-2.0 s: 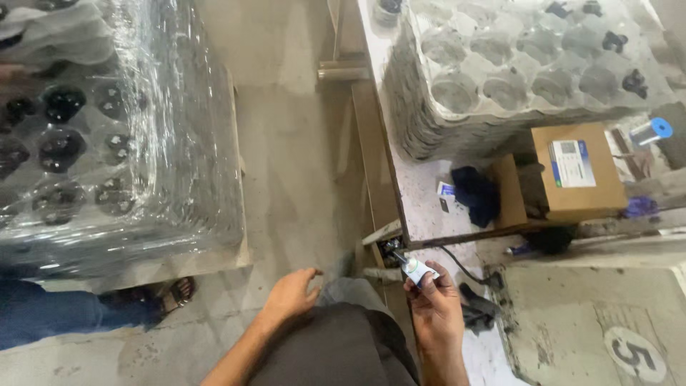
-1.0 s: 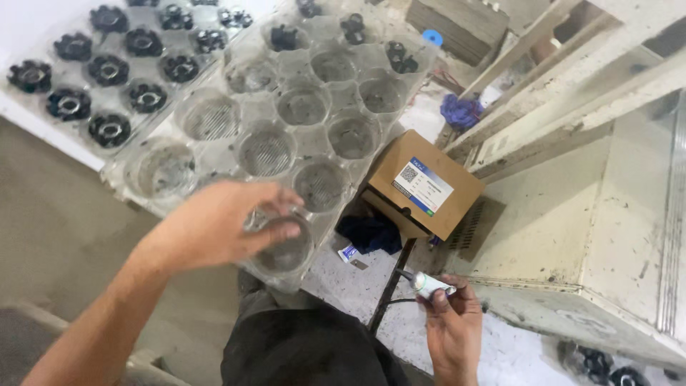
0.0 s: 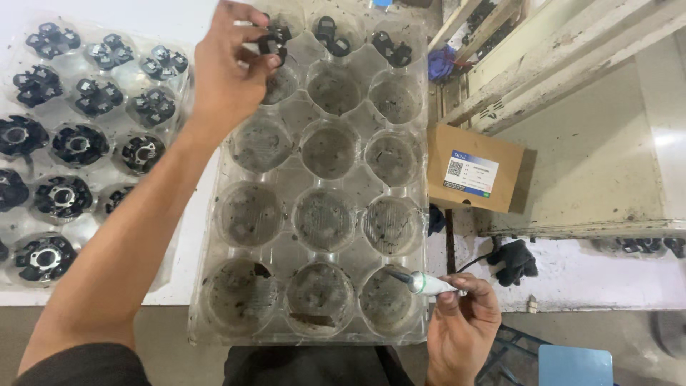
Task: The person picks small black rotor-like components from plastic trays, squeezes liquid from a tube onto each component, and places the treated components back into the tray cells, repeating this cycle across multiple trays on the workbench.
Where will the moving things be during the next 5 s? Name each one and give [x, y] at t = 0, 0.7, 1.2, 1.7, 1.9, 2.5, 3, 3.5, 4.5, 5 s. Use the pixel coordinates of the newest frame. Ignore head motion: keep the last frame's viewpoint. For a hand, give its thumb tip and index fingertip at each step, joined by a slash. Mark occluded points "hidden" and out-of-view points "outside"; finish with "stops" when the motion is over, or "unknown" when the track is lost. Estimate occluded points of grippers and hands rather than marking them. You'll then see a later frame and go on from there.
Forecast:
white adhesive tube with black nozzle: [429, 284] [399, 309] [383, 317] [376, 319] [374, 318] [365, 317] [366, 311] [362, 312] [437, 306] [438, 279]
small black coil component: [272, 46] [307, 274] [303, 280] [295, 281] [290, 279] [293, 286] [298, 291] [293, 288] [276, 80] [280, 83]
left hand: [274, 63]/[258, 21] [318, 281]/[314, 246] [315, 290]/[314, 247] [309, 297]/[309, 250] [306, 294]/[305, 248] [306, 301]/[308, 256] [306, 307]/[318, 271] [289, 301]/[309, 269] [275, 91]/[279, 70] [258, 88]/[245, 56]
right hand: [446, 295]/[460, 284] [404, 315]/[439, 327] [396, 324]/[417, 340] [396, 324]/[407, 338] [393, 326]/[404, 338] [382, 325]/[394, 338] [380, 313]/[395, 333] [373, 315]/[393, 327] [453, 322]/[478, 324] [451, 296]/[461, 284]

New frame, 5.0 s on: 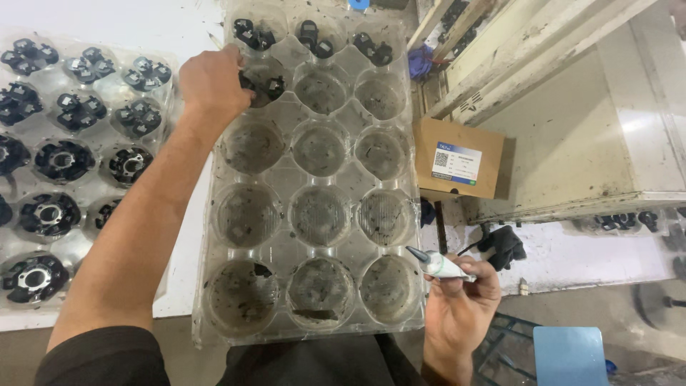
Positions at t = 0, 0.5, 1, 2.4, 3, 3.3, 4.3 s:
white adhesive tube with black nozzle: [443, 266] [417, 247] [399, 293] [380, 305] [377, 304] [395, 294] hidden
small black coil component: [245, 83] [249, 111] [303, 265] [303, 270] [313, 272] [301, 279] [311, 313]
left hand: [251, 96]/[236, 65] [245, 114]/[230, 84] [314, 275]/[307, 240] [318, 289]/[313, 243] [326, 287]/[322, 248] [315, 288]/[313, 251] [317, 298]/[301, 277]
right hand: [456, 280]/[464, 268] [427, 257]/[428, 239] [399, 297]/[426, 295] [385, 313]/[404, 315] [379, 307]/[403, 312] [396, 298]/[423, 301] unknown

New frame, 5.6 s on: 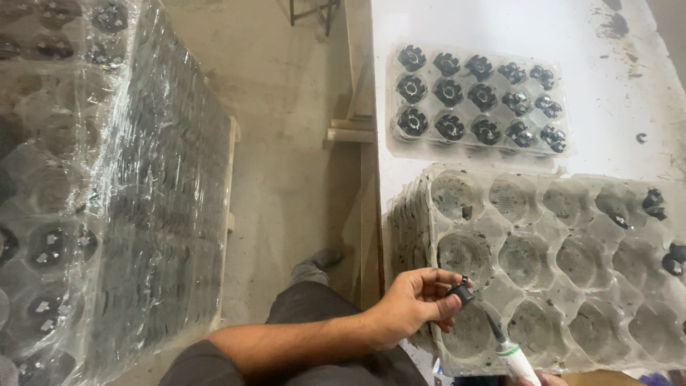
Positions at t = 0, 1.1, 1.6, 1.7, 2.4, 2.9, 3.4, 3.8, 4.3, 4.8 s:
white adhesive tube with black nozzle: [517, 362] outside outside outside [496, 372] [493, 358] outside outside outside outside
small black coil component: [461, 293] [477, 304] [495, 308] [495, 310] [486, 304] [490, 289] [621, 196] [602, 212] stops
left hand: [457, 300]/[466, 285] [472, 326]/[475, 292] [480, 328]/[493, 301] [475, 328]/[490, 305] [461, 305]/[478, 304] [472, 285]/[487, 297] [589, 209]/[613, 197] [575, 215]/[604, 207] [639, 231]/[645, 234] outside
right hand: [553, 342]/[572, 357] [554, 366]/[576, 383] outside outside [486, 378]/outside [487, 373]/outside outside outside outside outside

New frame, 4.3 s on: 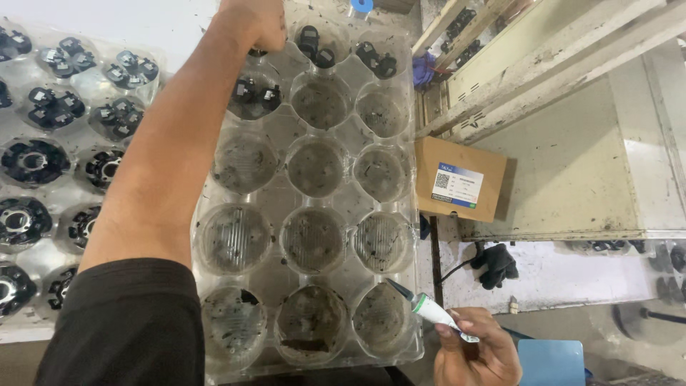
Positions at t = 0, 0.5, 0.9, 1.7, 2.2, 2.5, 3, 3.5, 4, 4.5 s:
white adhesive tube with black nozzle: [435, 313] [449, 312] [432, 311] [398, 370] [397, 376] [399, 376] [391, 378] [395, 365] [390, 359] [431, 300]
small black coil component: hidden [275, 4] [299, 240] [318, 319] [325, 328] [328, 325] [324, 323] [338, 333] [332, 325] [297, 239]
left hand: [269, 40]/[272, 34] [289, 26]/[281, 2] [303, 271]/[293, 203] [317, 341]/[314, 298] [323, 353]/[322, 308] [328, 351]/[324, 303] [329, 352]/[326, 302] [327, 356]/[340, 314] [314, 345]/[335, 309] [289, 259]/[287, 221]
right hand: [441, 320]/[463, 323] [461, 322]/[472, 313] [438, 327]/[455, 315] [395, 368]/[424, 382] [400, 378]/outside [404, 377]/outside [395, 380]/outside [401, 374]/[427, 379] [394, 362]/[419, 369] [440, 306]/[459, 307]

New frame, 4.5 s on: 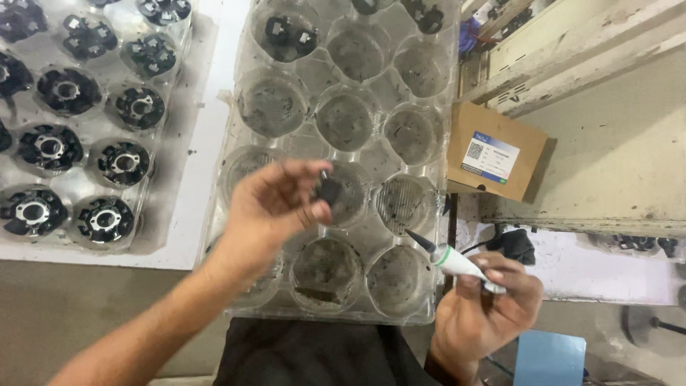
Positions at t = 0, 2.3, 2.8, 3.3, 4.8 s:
white adhesive tube with black nozzle: [458, 264] [433, 238] [469, 231] [456, 222] [500, 281]
small black coil component: [327, 190] outside outside hidden hidden
small black coil component: hidden outside [245, 30] [216, 113] [283, 246]
left hand: [319, 206]/[319, 169] outside outside [203, 107]/[199, 103] [268, 244]/[278, 231]
right hand: [467, 270]/[486, 274] [446, 251]/[443, 231] [475, 246]/[478, 230] [452, 233]/[457, 226] [495, 304]/[487, 270]

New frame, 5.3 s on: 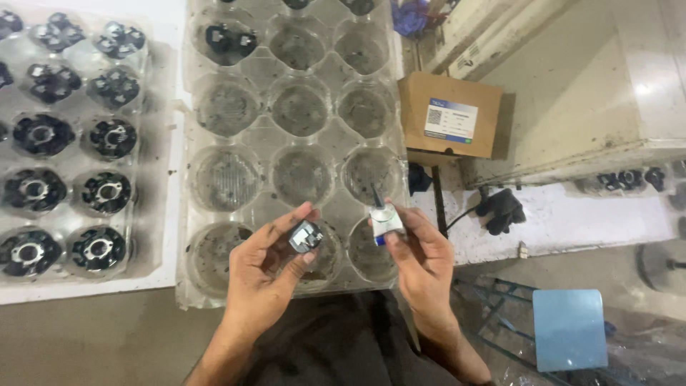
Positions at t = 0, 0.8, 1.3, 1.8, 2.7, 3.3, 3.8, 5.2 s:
white adhesive tube with black nozzle: [385, 221] [391, 289] [390, 281] [381, 244] [388, 247] [395, 246] [398, 265] [378, 267]
small black coil component: [305, 237] [301, 253] [308, 253] [327, 254] [330, 255] [292, 229] [303, 232] [308, 227]
left hand: [314, 256]/[306, 209] [302, 265]/[299, 227] [309, 268]/[306, 227] [326, 270]/[339, 233] [324, 266]/[339, 235] [290, 238]/[287, 207] [300, 249]/[297, 207] [303, 248]/[304, 203]
right hand: [389, 238]/[388, 209] [403, 290]/[427, 293] [403, 283]/[427, 280] [397, 244]/[410, 235] [401, 247]/[418, 245] [411, 240]/[414, 218] [399, 261]/[423, 265] [389, 270]/[402, 271]

